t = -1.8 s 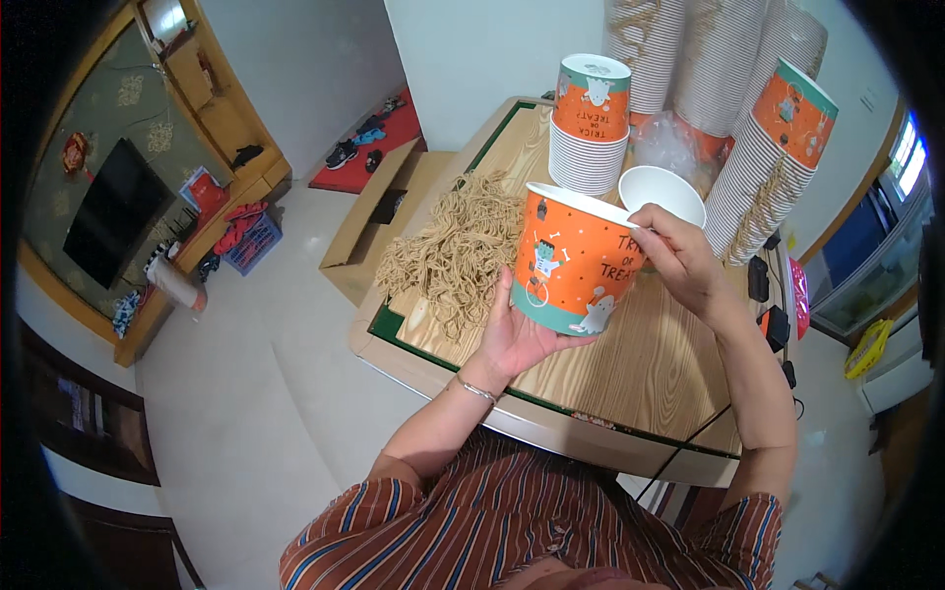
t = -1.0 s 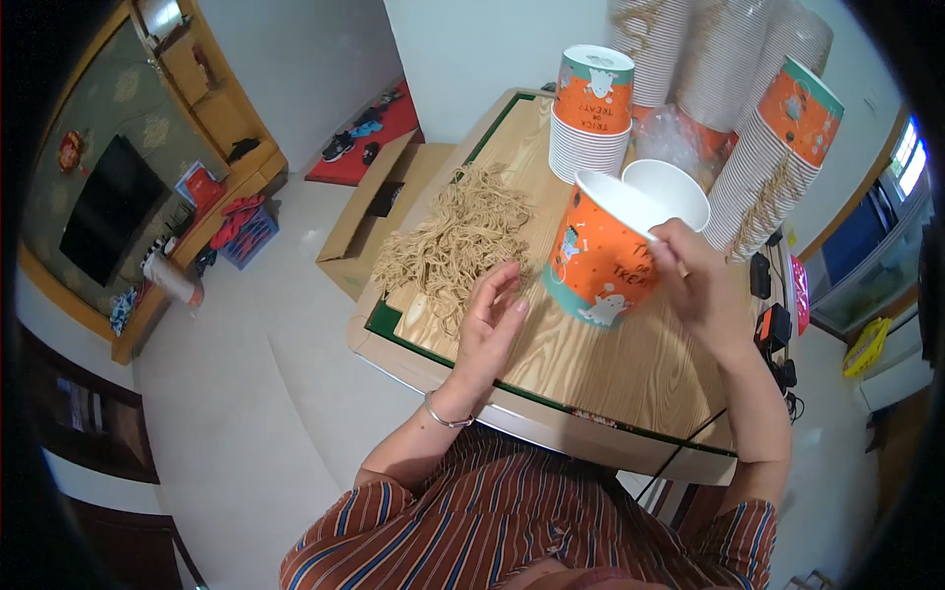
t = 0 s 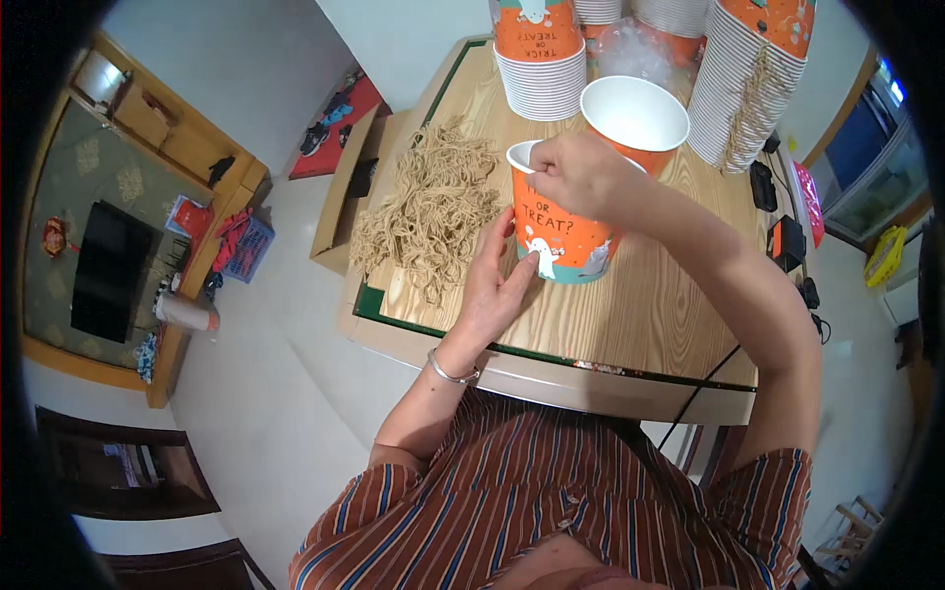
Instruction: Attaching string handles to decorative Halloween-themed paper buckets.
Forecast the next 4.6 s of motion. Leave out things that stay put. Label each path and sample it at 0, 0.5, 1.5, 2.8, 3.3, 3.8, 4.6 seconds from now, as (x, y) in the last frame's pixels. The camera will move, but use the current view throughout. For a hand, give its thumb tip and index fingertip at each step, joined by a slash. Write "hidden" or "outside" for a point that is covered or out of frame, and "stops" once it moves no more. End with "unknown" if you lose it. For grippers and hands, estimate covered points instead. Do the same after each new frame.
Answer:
piece of tan twine: hidden hidden hidden (474, 315) (502, 260) (526, 247) (610, 210)
left hand: (536, 258)/(514, 206) (495, 280)/(497, 259) (430, 259)/(425, 254) (523, 360)/(527, 336) (467, 262)/(505, 252) (487, 264)/(531, 273) (510, 249)/(526, 252)
right hand: (532, 180)/(551, 181) (580, 273)/(577, 263) (575, 316)/(568, 292) (509, 263)/(498, 280) (531, 252)/(515, 258) (565, 234)/(550, 245) (703, 174)/(699, 181)

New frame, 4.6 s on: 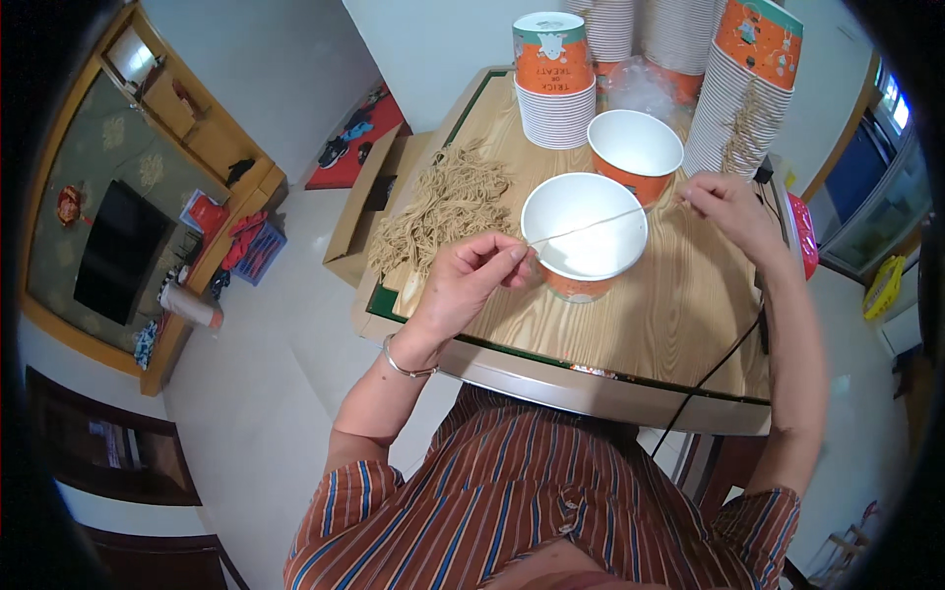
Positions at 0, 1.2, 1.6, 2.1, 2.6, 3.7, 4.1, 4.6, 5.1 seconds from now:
orange Halloween paper bucket: (583, 236) (583, 236) (579, 232) (571, 246) (575, 268) (578, 292) (583, 290) (585, 288) (585, 281)
piece of tan twine: (602, 221) (554, 201) (566, 207) (593, 217) (594, 199) (616, 198) (613, 202) (609, 206) (613, 227)
left hand: (517, 249)/(530, 253) (545, 204)/(547, 204) (520, 225)/(535, 217) (538, 239)/(545, 232) (544, 245)/(554, 241) (544, 258)/(552, 254) (550, 269)/(554, 263) (546, 283)/(548, 275) (542, 273)/(549, 267)
right hand: (684, 192)/(682, 199) (570, 204)/(577, 207) (582, 213)/(591, 217) (605, 223)/(612, 224) (598, 209)/(602, 210) (615, 204)/(618, 203) (620, 212)/(626, 208) (612, 220)/(618, 212) (621, 239)/(629, 232)

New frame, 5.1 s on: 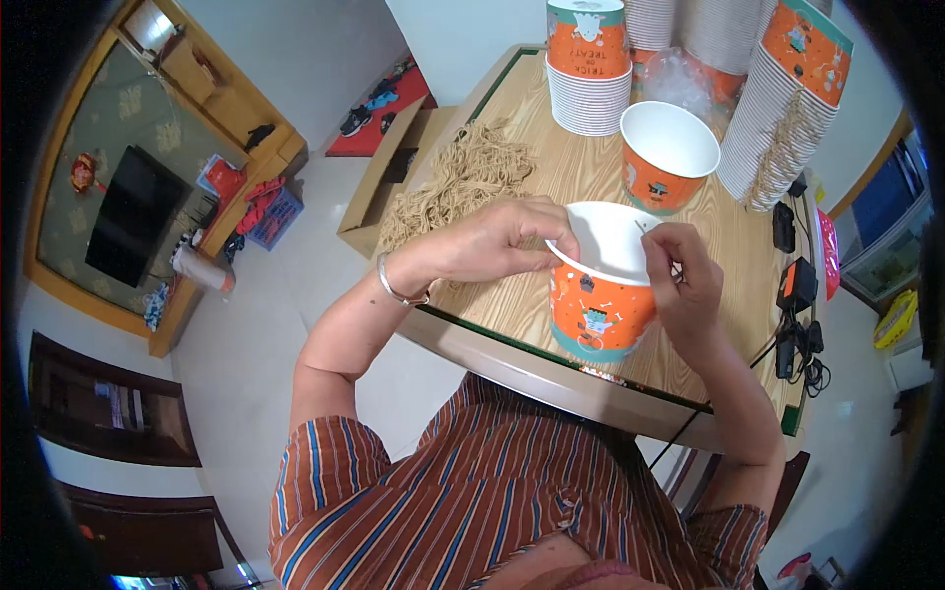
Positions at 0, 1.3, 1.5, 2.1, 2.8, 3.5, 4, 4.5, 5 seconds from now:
piece of tan twine: (641, 229) (564, 301) (564, 302) (565, 304) (562, 306) (558, 306) stops
left hand: (560, 270)/(568, 264) (534, 312)/(548, 300) (534, 312)/(549, 297) (533, 311)/(550, 292) (532, 309)/(551, 289) (545, 327)/(542, 292) (545, 325)/(547, 305) (547, 320)/(548, 309) (521, 310)/(518, 308)
right hand: (648, 243)/(658, 236) (584, 299)/(591, 302) (585, 298)/(592, 304) (580, 304)/(587, 310) (578, 307)/(584, 314) (571, 306)/(578, 313) (567, 306)/(572, 310) (567, 310)/(571, 314) (580, 305)/(582, 309)

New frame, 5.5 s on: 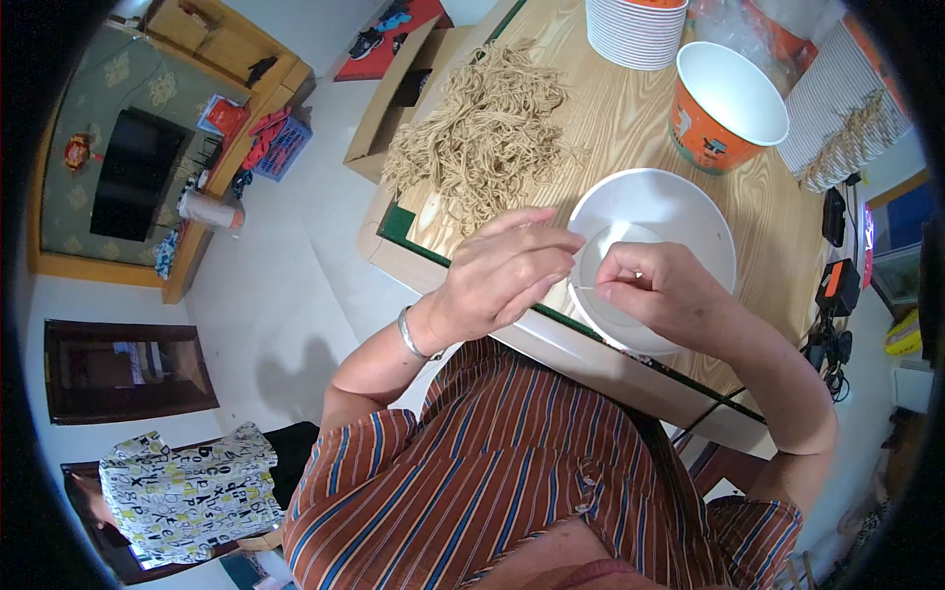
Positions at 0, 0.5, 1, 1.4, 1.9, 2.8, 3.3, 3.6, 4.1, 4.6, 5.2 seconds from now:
piece of tan twine: (588, 286) (589, 275) (593, 265) (596, 257) (594, 284) (600, 292) (608, 291) (592, 304) (592, 282) (601, 277) (604, 283)
left hand: (567, 276)/(570, 261) (612, 254)/(616, 242) (618, 254)/(627, 245) (582, 255)/(587, 242) (593, 306)/(617, 297) (599, 311)/(614, 308) (606, 318)/(614, 312) (591, 317)/(592, 312) (581, 305)/(584, 297) (574, 292)/(574, 279) (581, 282)/(579, 271)

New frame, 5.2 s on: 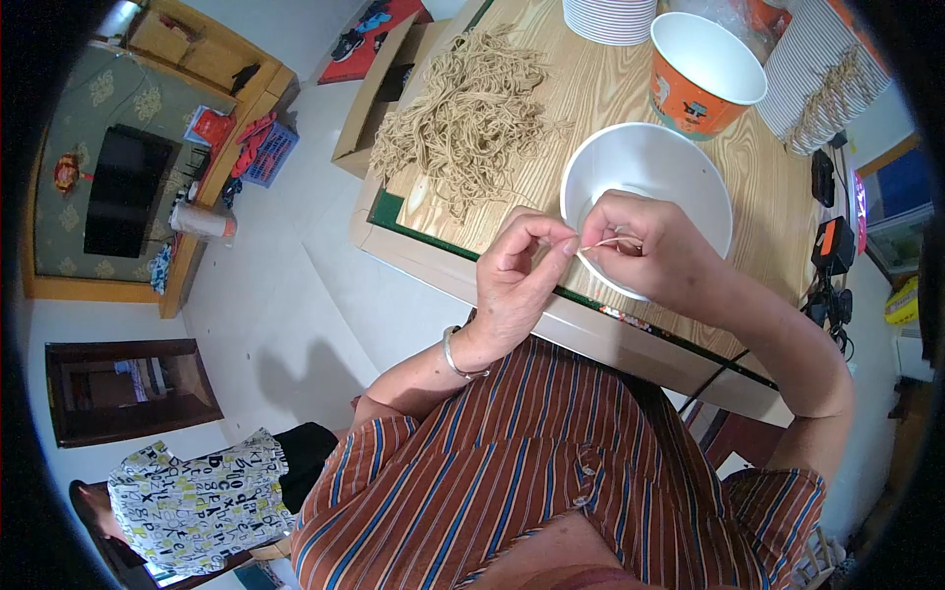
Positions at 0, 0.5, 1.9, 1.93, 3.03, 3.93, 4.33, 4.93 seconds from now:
left hand: (573, 247)/(570, 235) (571, 255)/(568, 242) (572, 253)/(575, 246) (572, 254)/(574, 245) (573, 255)/(578, 250) (578, 254)/(588, 247) (584, 255)/(594, 250) (591, 260)/(589, 249)

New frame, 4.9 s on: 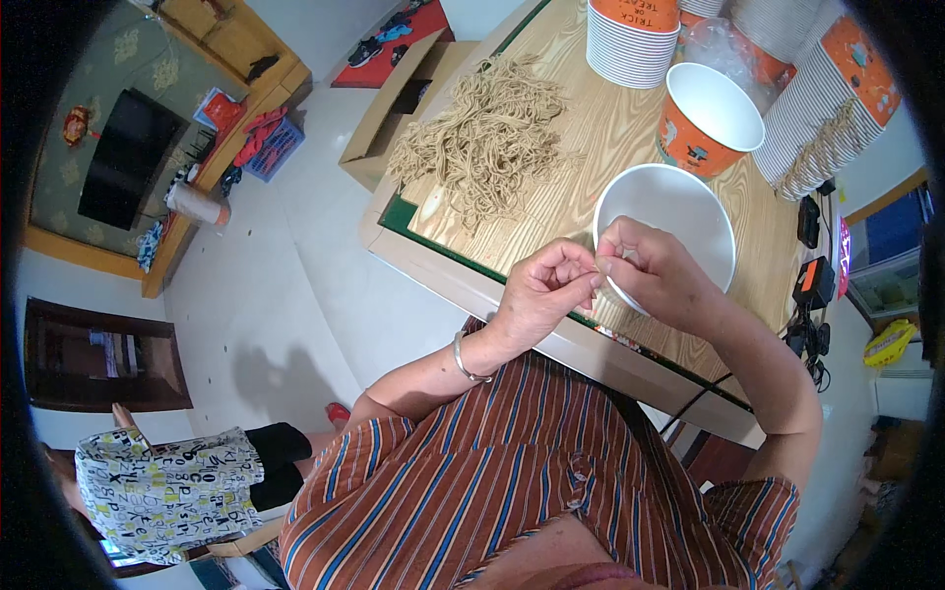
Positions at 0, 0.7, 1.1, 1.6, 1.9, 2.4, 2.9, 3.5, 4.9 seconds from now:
right hand: (604, 267)/(610, 264) (599, 258)/(602, 263) (606, 259)/(604, 253) (596, 277)/(600, 267) (605, 267)/(609, 266) (615, 261)/(617, 261) (611, 278)/(617, 272) (612, 300)/(631, 283) (619, 286)/(628, 276)

